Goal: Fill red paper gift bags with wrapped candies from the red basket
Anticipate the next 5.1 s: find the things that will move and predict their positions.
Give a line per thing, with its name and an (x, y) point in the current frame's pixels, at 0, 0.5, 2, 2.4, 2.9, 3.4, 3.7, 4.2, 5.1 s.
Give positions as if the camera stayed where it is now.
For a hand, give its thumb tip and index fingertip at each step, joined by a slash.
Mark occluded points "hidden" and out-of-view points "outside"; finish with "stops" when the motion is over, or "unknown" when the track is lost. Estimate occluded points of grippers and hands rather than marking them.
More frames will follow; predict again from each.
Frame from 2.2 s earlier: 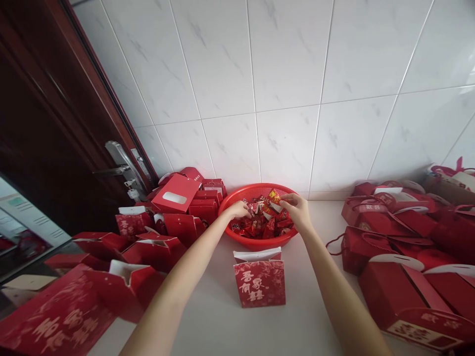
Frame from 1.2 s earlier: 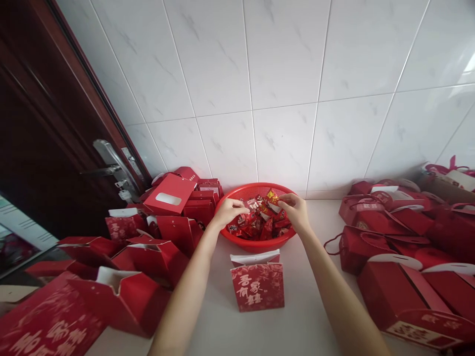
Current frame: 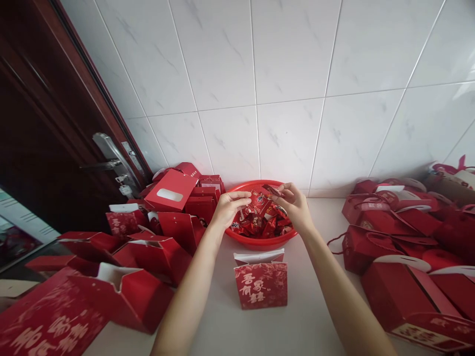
handful of red wrapped candies: (272, 193) (264, 202) (270, 200) (273, 201) (278, 199) stops
right hand: (271, 196)/(277, 195) (267, 210)/(266, 204) (276, 193)/(276, 197) (274, 194)/(273, 198) (278, 193)/(280, 195) stops

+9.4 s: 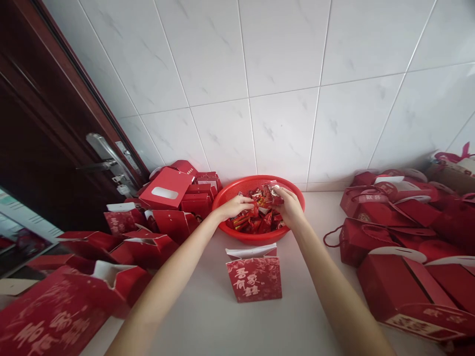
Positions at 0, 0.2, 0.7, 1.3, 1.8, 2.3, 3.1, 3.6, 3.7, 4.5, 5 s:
left hand: (257, 207)/(259, 208) (258, 201)/(257, 204) (257, 186)/(260, 184) (258, 191)/(261, 178) (253, 236)/(258, 233) (256, 219)/(262, 217) (266, 229)/(266, 222) (257, 202)/(261, 199) (266, 220)/(269, 220) (264, 224)/(267, 224) (255, 209)/(264, 208)
right hand: (272, 186)/(271, 189) (272, 185)/(270, 190) (272, 186)/(271, 189) (271, 186)/(271, 188) (273, 185)/(272, 188) (274, 184)/(274, 188) (275, 185)/(274, 188) (280, 184)/(279, 187) stops

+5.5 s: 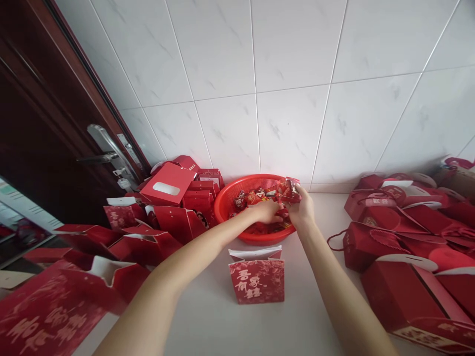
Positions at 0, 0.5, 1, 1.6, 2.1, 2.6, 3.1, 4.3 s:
handful of red wrapped candies: (289, 192) (291, 192) (278, 192) (280, 197) (279, 199) (284, 221) (272, 245) (263, 245)
left hand: (281, 221)/(280, 221) (258, 189)/(261, 188) (251, 188)/(257, 182) (250, 208)/(247, 198) (244, 221)/(242, 222) (253, 247)/(254, 254) (258, 292)/(262, 257) (253, 283)/(255, 245)
right hand: (294, 184)/(295, 185) (295, 184)/(295, 184) (282, 182)/(282, 184) (277, 187)/(280, 193) (277, 190)/(277, 196) (283, 218)/(289, 228) (265, 247)/(268, 255) (263, 247)/(270, 258)

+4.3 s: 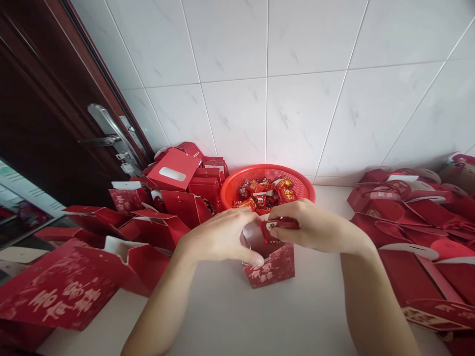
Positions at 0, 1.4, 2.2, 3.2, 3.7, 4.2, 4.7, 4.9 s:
red floral paper gift bag: (269, 261) (266, 246) stops
handful of red wrapped candies: (275, 229) (274, 197) (284, 186) (289, 200) (279, 191) (273, 192) (269, 192) (270, 203)
left hand: (263, 264)/(264, 230) (267, 195)/(264, 205) (270, 201)/(270, 205) (247, 186)/(245, 183) (252, 191)/(253, 189) (272, 205)/(269, 211) (243, 192)/(257, 180) (246, 203)/(256, 204)
right hand: (275, 231)/(281, 241) (270, 181)/(272, 191) (279, 185)/(284, 179) (277, 215)/(272, 208) (275, 189)/(275, 195) (276, 184)/(269, 186) (278, 199)/(280, 189) (283, 205)/(272, 202)

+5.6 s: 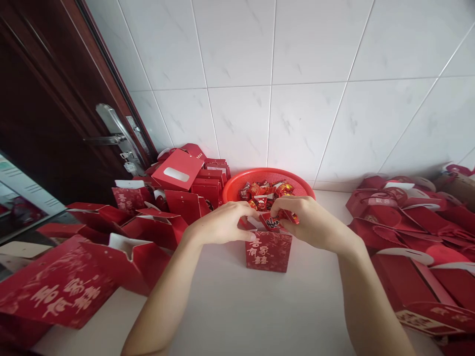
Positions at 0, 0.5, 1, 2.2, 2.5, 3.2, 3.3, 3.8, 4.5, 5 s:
red floral paper gift bag: (268, 248) (268, 250) (267, 252) (269, 254) (272, 247) (289, 266) (297, 275) (331, 291) (327, 299) (308, 287)
left hand: (258, 237)/(265, 226) (256, 245)/(267, 221) (256, 244)/(263, 220) (261, 232)/(265, 233) (265, 230)/(267, 232) (283, 231)/(286, 231) (286, 228)/(287, 228) (300, 225)/(297, 228) (292, 232)/(290, 238) (286, 248)/(291, 237)
right hand: (287, 218)/(275, 223) (284, 222)/(273, 227) (278, 229)/(274, 241) (295, 248)/(298, 233) (297, 248)/(299, 232) (304, 243)/(300, 232) (310, 242)/(303, 238) (335, 242)/(322, 235) (331, 247)/(319, 242) (317, 245)/(309, 240)

